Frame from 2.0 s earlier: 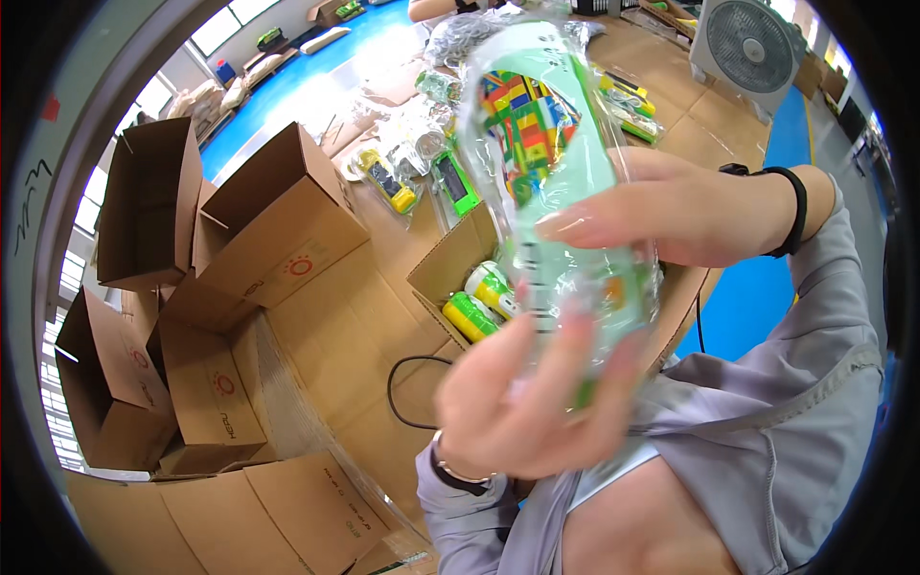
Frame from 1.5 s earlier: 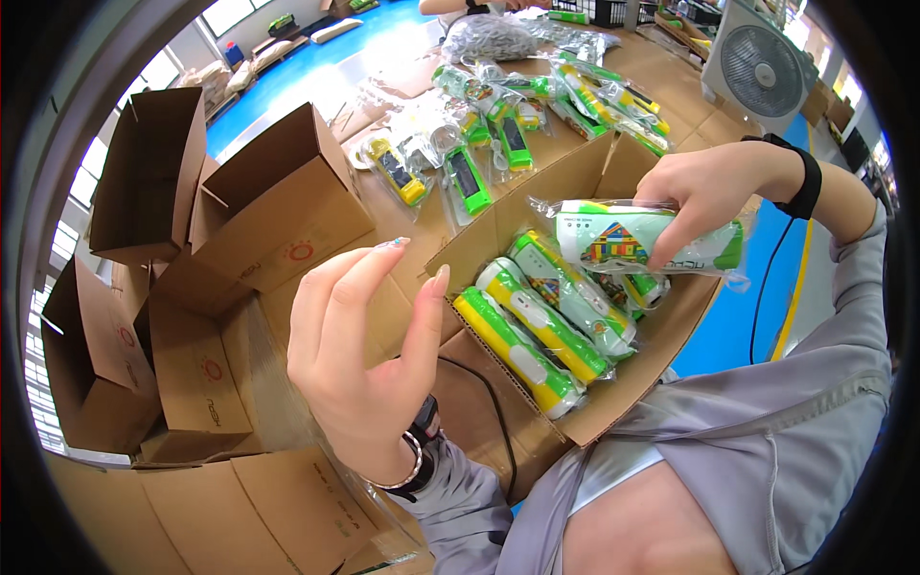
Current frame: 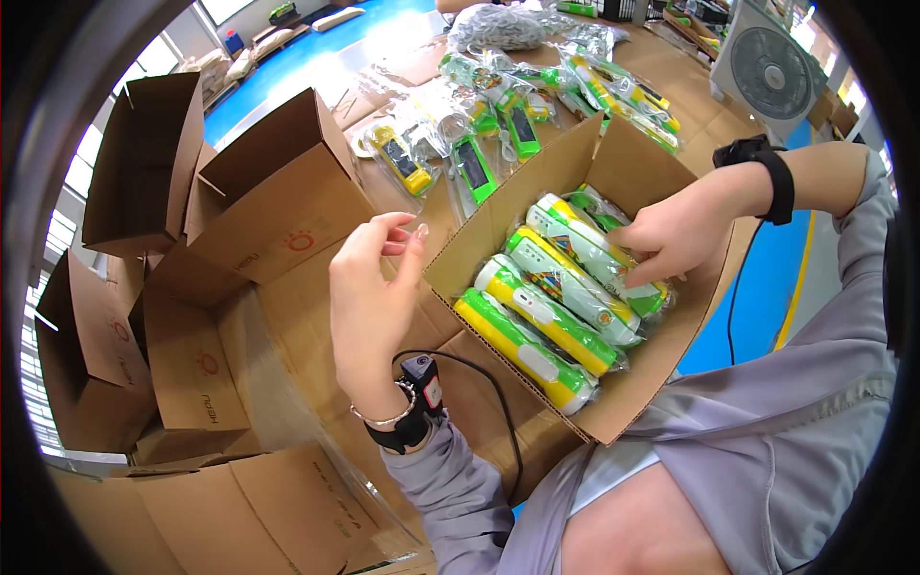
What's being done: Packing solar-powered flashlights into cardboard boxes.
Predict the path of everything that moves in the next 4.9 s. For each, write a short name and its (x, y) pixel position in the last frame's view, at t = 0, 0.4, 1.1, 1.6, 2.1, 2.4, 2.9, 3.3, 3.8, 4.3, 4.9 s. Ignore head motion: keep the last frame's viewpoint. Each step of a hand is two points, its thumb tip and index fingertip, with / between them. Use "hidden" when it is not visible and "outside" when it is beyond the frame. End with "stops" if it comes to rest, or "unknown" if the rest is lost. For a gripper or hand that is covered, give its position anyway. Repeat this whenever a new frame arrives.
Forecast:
bagged yellow-green solar flashlight: (597, 254) (586, 252) (632, 271) stops
bagged yellow-green solar flashlight: hidden hidden (352, 115) (570, 100) (562, 125) (518, 96) (574, 96) (534, 98) (486, 159) (321, 322) (448, 278)
left hand: (419, 234)/(408, 221) (468, 159)/(426, 120) (331, 159)/(313, 137) (587, 339)/(600, 318) (592, 284)/(503, 200) (587, 280)/(492, 208) (552, 286)/(487, 223) (508, 254)/(481, 253) (391, 302)/(384, 289) (224, 319)/(281, 343) (624, 463)/(571, 369)
right hand: (625, 286)/(633, 253) (614, 299)/(583, 232) (568, 206)/(575, 204) (573, 118)/(527, 116) (562, 153)/(523, 133) (529, 142)/(480, 130) (607, 200)/(496, 132) (519, 156)/(473, 141) (516, 99)/(465, 175) (539, 187)/(540, 255) (568, 384)/(477, 325)

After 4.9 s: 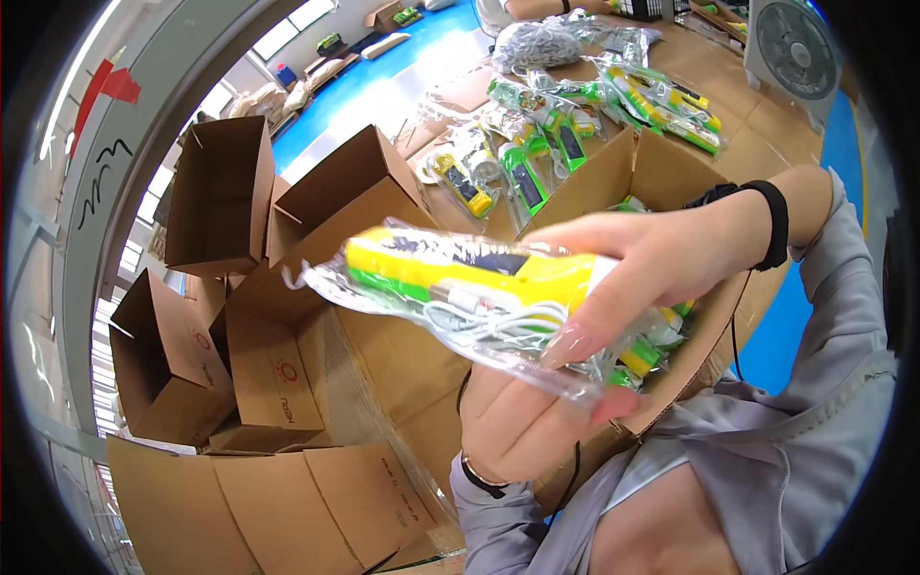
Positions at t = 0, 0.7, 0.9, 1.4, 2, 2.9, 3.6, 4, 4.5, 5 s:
bagged yellow-green solar flashlight: (482, 287) (537, 218) (290, 339) (496, 248) (518, 245) (575, 342) (543, 304) (569, 225) (479, 199) (689, 202)
left hand: (627, 442)/(580, 358) (585, 370)/(457, 241) (382, 384)/(366, 298) (554, 344)/(478, 268) (563, 344)/(495, 264) (433, 394)/(440, 255) (582, 403)/(504, 269) (616, 400)/(584, 282) (394, 308)/(325, 272) (518, 292)/(353, 255)
right hand: (569, 367)/(512, 326) (630, 132)/(486, 66) (573, 22)/outside unknown

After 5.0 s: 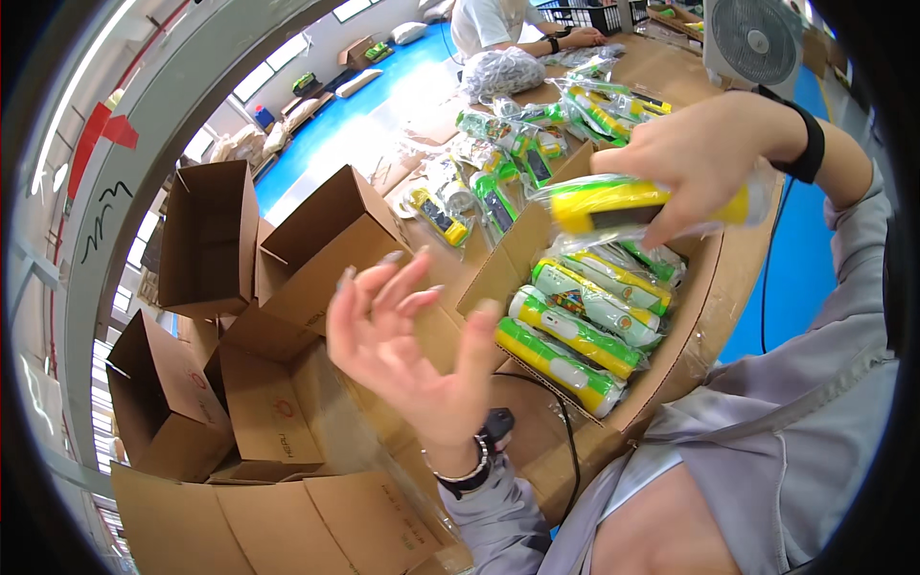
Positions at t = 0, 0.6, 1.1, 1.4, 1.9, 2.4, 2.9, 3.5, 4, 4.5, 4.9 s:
bagged yellow-green solar flashlight: (654, 204) (626, 240) (639, 248) (598, 265) (622, 265) stops
bagged yellow-green solar flashlight: (437, 216) (437, 216) (437, 216) (437, 216) (437, 216) (429, 218) (459, 99) (624, 50) (714, 39) (729, 54) (711, 70)
left hand: (492, 306)/(337, 282) (445, 264)/(403, 238) (447, 249)/(417, 229) (430, 273)/(422, 263) (448, 225)/(435, 231) (426, 215)/(413, 230) (438, 128)/(423, 130) (604, 100)/(529, 65) (695, 103)/(601, 40) (715, 183)/(657, 87) (701, 137)/(604, 89)
right hand: (660, 250)/(631, 190) (597, 246)/(619, 219) (624, 257)/(643, 243) (604, 263)/(629, 246) (757, 212)/(721, 178) (719, 132)/(703, 119) (680, 111)/(670, 107) (698, 133)/(664, 114) (708, 135)/(676, 100) (701, 97)/(686, 112) (718, 163)/(666, 114)

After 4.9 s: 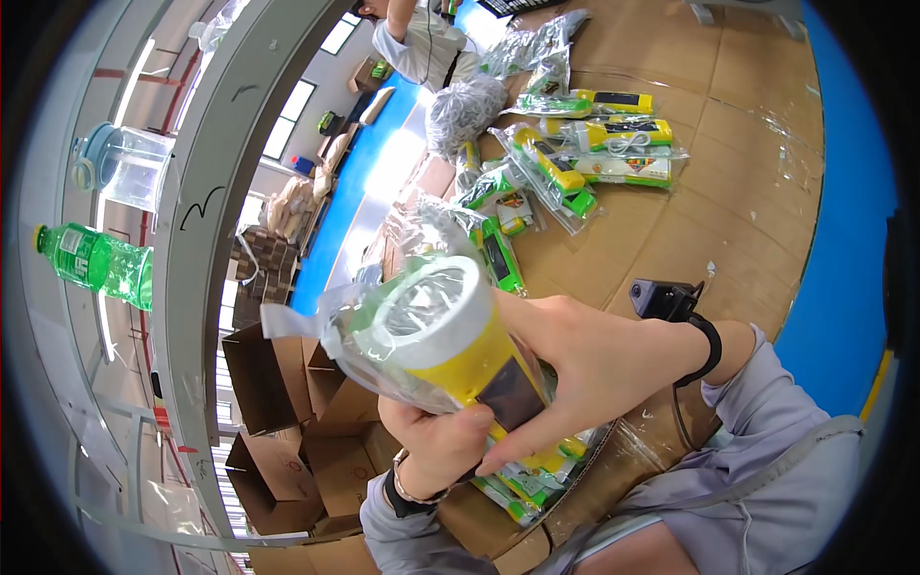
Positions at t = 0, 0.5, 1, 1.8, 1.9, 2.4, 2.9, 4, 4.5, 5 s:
bagged yellow-green solar flashlight: (467, 359) (456, 417) (496, 426) (482, 415) (478, 411) (473, 422) (436, 356) (553, 379) (550, 339) (565, 346)
left hand: (495, 418)/(423, 317) (470, 425)/(395, 356) (452, 545)/(416, 549) (455, 456)/(428, 447) (448, 449)/(430, 429) (471, 460)/(409, 439) (465, 391)/(303, 342) (431, 461)/(415, 434) stops
right hand: (503, 459)/(487, 347) (502, 422)/(496, 354) (550, 399)/(547, 415) (492, 378)/(489, 343) (484, 368)/(481, 337) (483, 398)/(473, 339) (511, 378)/(484, 329) (576, 397)/(543, 330) (571, 365)/(568, 324) (567, 372)/(576, 322)

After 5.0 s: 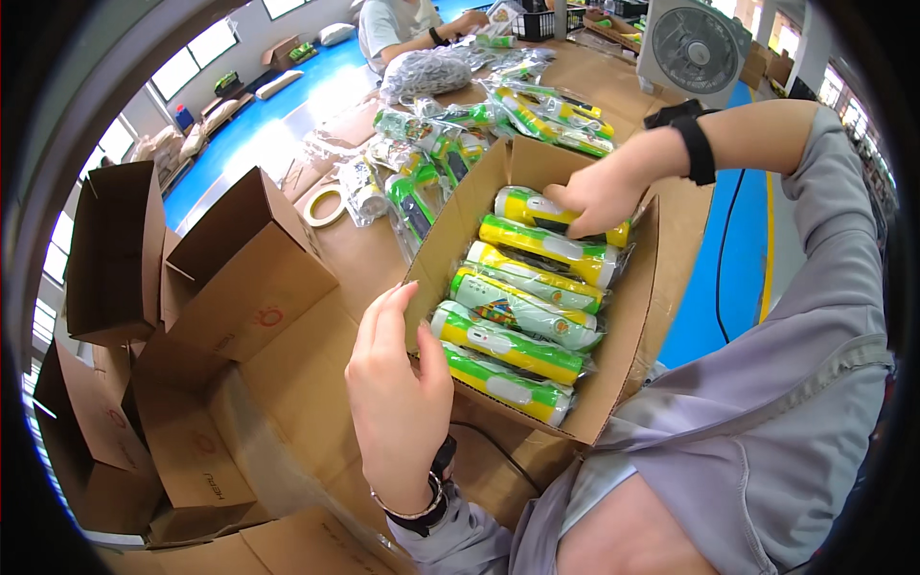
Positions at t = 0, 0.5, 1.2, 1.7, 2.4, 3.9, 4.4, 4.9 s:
bagged yellow-green solar flashlight: (551, 249) (551, 249) (551, 249) (543, 247) (545, 248) (547, 250) (549, 252) (517, 234)
bagged yellow-green solar flashlight: (563, 216) (565, 219) (562, 219) (532, 208) stops
left hand: (418, 330)/(408, 290) (418, 333)/(409, 293) (421, 327)/(411, 289) (422, 322)/(411, 295) (425, 315)/(415, 291) (430, 324)/(422, 299) (444, 325)/(425, 295) (434, 334)/(415, 296)
right hand: (571, 235)/(569, 201) (604, 244)/(625, 215) (619, 250)/(639, 226) (583, 274)/(621, 236) (591, 274)/(597, 256) (621, 255)/(534, 227) (617, 273)/(526, 234) (591, 282)/(523, 246)

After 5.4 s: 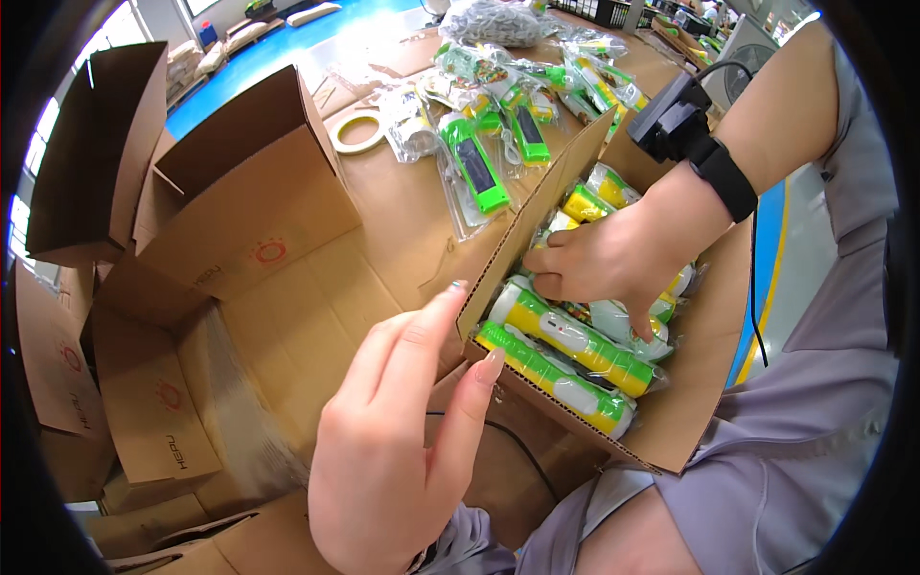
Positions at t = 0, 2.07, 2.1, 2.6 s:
left hand: (477, 362)/(468, 297) (443, 329)/(435, 283) (436, 329)/(431, 283) (484, 309)/(440, 235)
right hand: (648, 331)/(543, 283) (609, 322)/(562, 281) (608, 320)/(560, 279) (661, 200)/(641, 145)

